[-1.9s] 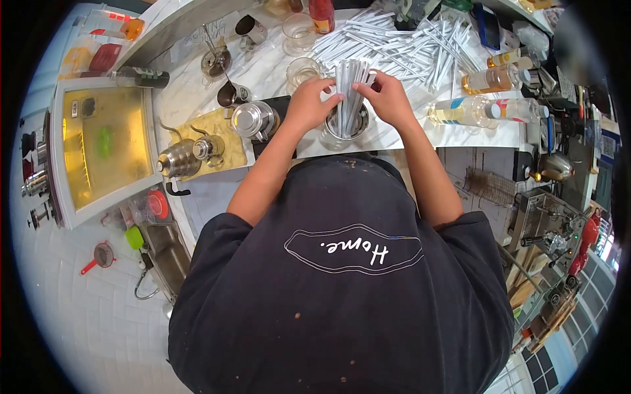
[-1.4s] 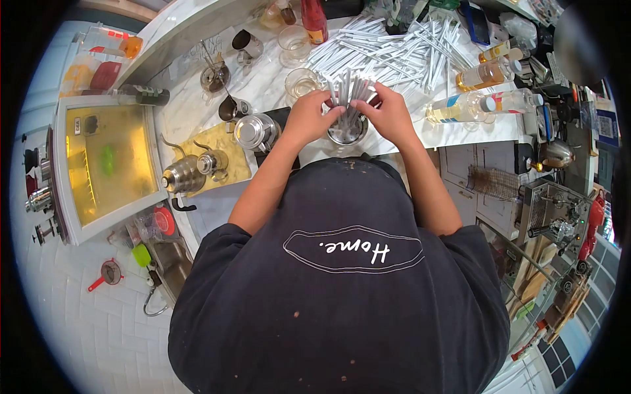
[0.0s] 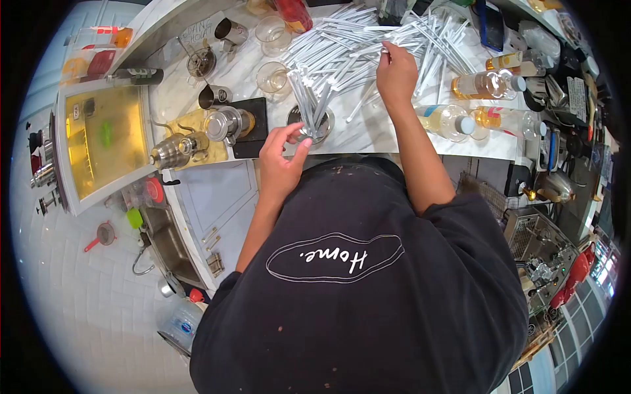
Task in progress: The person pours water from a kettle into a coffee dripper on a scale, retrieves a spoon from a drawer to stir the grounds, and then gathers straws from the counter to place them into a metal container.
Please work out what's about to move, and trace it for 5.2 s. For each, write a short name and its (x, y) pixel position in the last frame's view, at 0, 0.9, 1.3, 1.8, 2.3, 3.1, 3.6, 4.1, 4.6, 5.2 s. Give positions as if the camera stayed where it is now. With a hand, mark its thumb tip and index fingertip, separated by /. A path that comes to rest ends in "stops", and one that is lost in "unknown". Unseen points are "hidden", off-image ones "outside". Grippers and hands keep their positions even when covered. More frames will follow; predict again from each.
white wrapped straw: (367, 53) (478, 84) (465, 75) (332, 115) hidden hidden hidden hidden hidden hidden
white wrapped straw: (361, 102) (377, 94) (341, 120) (230, 148) hidden hidden hidden hidden hidden hidden
white wrapped straw: hidden hidden hidden hidden hidden hidden hidden hidden (359, 87) (429, 60)
left hand: (309, 140)/(302, 122) (369, 109)/(370, 92) (334, 119)/(320, 103) (207, 153)/(168, 153) (288, 123)/(250, 72) (301, 101)/(301, 88) (306, 102)/(305, 89) (281, 113)/(278, 93) (294, 133)/(288, 116) (357, 114)/(356, 102)
right hand: (385, 51)/(384, 40) (495, 105)/(499, 91) (478, 91)/(480, 74) (362, 90)/(361, 69) (356, 117)/(367, 99) (311, 92)/(320, 88) (312, 91)/(321, 88) (367, 106)/(376, 98) (365, 91)/(364, 90) (452, 77)/(451, 74)

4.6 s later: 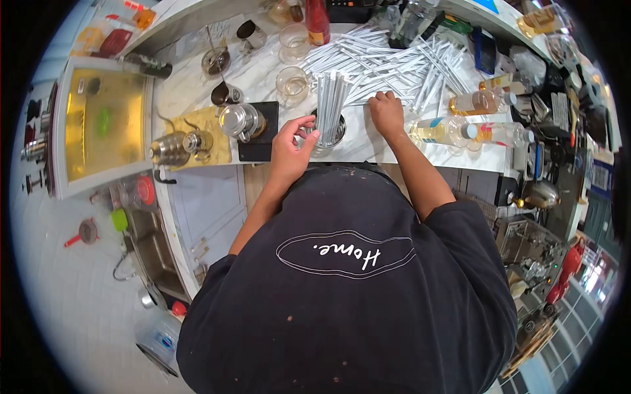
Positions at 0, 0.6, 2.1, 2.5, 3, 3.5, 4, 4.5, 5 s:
white wrapped straw: (369, 100) (445, 74) (362, 86) hidden hidden hidden hidden hidden hidden
white wrapped straw: hidden (395, 119) (244, 123) (267, 110) hidden hidden hidden hidden hidden
white wrapped straw: hidden hidden hidden hidden hidden hidden hidden (365, 86) (497, 74)
left hand: (317, 131)/(312, 115) (380, 117)/(379, 107) (250, 123)/(243, 119) (269, 116)/(265, 106) (305, 123)/(300, 101) (323, 100)/(317, 95) (313, 116)/(306, 97) (326, 140)/(320, 124) (400, 120)/(397, 105)
right hand: (374, 104)/(374, 103) (463, 89)/(461, 87) (348, 103)/(354, 99) (350, 136)/(359, 130) (348, 144)/(354, 141) (341, 101)/(350, 93) (375, 112)/(382, 107) (373, 81)/(372, 75) (497, 89)/(502, 80)

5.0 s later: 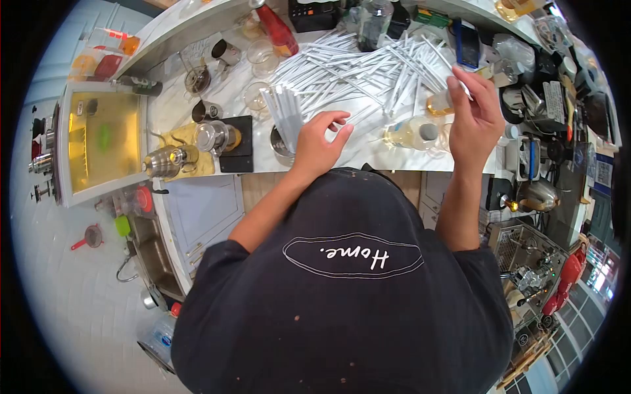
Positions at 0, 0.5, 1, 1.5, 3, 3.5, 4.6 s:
white wrapped straw: (444, 61) (469, 108) (464, 112) (336, 116) hidden hidden hidden
white wrapped straw: hidden (371, 70) (363, 89) (267, 147) hidden hidden hidden
left hand: (350, 127)/(347, 112) (375, 78)/(366, 67) (356, 81)/(349, 81) (241, 150)/(239, 157) (272, 115)/(262, 99) (280, 113)/(277, 105) (282, 122)/(280, 108)
right hand: (447, 79)/(451, 67) (476, 130)/(483, 118) (470, 125)/(476, 115) (349, 104)/(347, 92) (304, 134)/(314, 123) (303, 125)/(312, 116) (295, 116)/(305, 118)

